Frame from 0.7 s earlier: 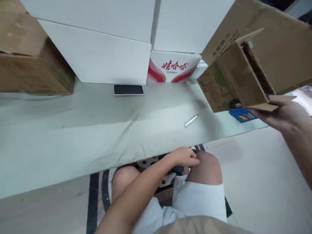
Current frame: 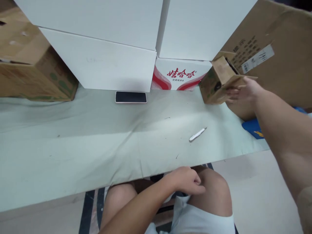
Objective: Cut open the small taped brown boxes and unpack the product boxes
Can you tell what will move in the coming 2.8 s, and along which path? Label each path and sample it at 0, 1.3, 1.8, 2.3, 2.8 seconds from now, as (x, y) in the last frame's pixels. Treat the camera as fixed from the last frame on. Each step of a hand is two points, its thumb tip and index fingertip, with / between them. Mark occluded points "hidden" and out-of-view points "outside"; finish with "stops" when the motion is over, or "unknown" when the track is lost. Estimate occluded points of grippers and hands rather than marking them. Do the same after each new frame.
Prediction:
brown cardboard box with green print: (219, 81) (130, 115) stops
small taped brown box: (34, 65) (34, 65) (36, 71) (35, 67) (35, 88)
left hand: (201, 192)/(189, 184) (180, 177)/(171, 180) unknown
right hand: (241, 80)/(225, 87) (67, 111)/(62, 107) (25, 92)/(13, 77) (20, 93)/(22, 83) (37, 120)/(28, 104)

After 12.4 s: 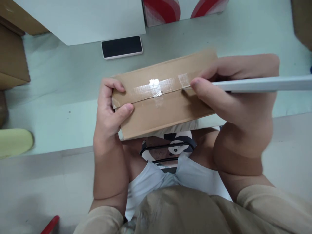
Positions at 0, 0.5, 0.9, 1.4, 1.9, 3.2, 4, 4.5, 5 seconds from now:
small taped brown box: (166, 96) (167, 96) (168, 95) (169, 96) (171, 97) (168, 95) (166, 89) (168, 93) (171, 96)
white utility knife: (256, 84) (254, 71) (264, 70) (272, 72) (304, 81) hidden hidden hidden hidden
left hand: (135, 110)/(120, 92) (135, 114)/(122, 92) (133, 116)/(121, 92) (135, 114)/(122, 93) (121, 112)/(117, 86) (76, 77)/(98, 75) (66, 53)/(99, 60) (113, 80)/(99, 112) (120, 86)/(107, 94)
right hand: (201, 78)/(204, 83) (204, 77)/(206, 92) (212, 76)/(213, 90) (217, 77)/(220, 92) (242, 69)/(230, 84) unknown

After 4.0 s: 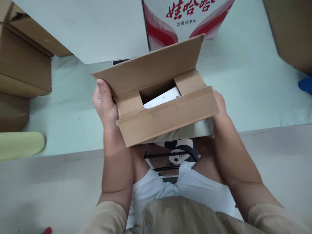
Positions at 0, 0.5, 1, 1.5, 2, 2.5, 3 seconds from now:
small taped brown box: (163, 101) (165, 104) (166, 107) (169, 112) (168, 113) (173, 107) (200, 115)
left hand: (93, 79)/(112, 79) (121, 95)/(108, 119) (127, 99)/(116, 105) (142, 130)/(148, 119) (119, 125)/(142, 121) (101, 119)/(111, 115) (183, 103)/(166, 101)
right hand: (201, 96)/(200, 94) (209, 89)/(206, 85) (207, 91)/(209, 91) (230, 104)/(207, 92) (186, 126)/(177, 124) (257, 107)/(217, 114) (262, 108)/(215, 113)

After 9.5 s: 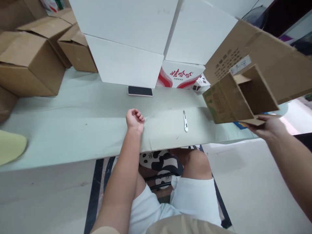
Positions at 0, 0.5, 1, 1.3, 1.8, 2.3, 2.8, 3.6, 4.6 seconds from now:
small taped brown box: (239, 98) (224, 87) (215, 80) (203, 79) stops
small plain brown box: (30, 65) (30, 65) (30, 65) (30, 65) (30, 65) (30, 65) (30, 65) (30, 65) (85, 84)
left hand: (136, 108)/(136, 111) (141, 106)/(141, 109) (138, 104)/(139, 106) (134, 104)/(136, 106) (127, 106)/(128, 108) (115, 107)/(115, 109) (117, 107)/(117, 109) (104, 111)/(103, 114) (69, 119)/(65, 122)

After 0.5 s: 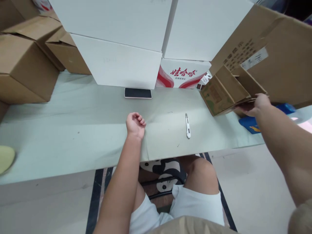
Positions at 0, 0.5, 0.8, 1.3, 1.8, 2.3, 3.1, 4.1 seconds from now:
small taped brown box: (234, 90) (222, 81) (208, 80) stops
small plain brown box: (25, 70) (25, 70) (25, 70) (25, 70) (25, 70) (25, 70) (25, 70) (78, 89)
left hand: (136, 113)/(137, 116) (133, 110)/(134, 113) (129, 110)/(130, 113) (121, 114)/(121, 117) (107, 115)/(106, 119) (109, 115)/(108, 118) (94, 122)/(92, 125) (52, 133)/(45, 139)

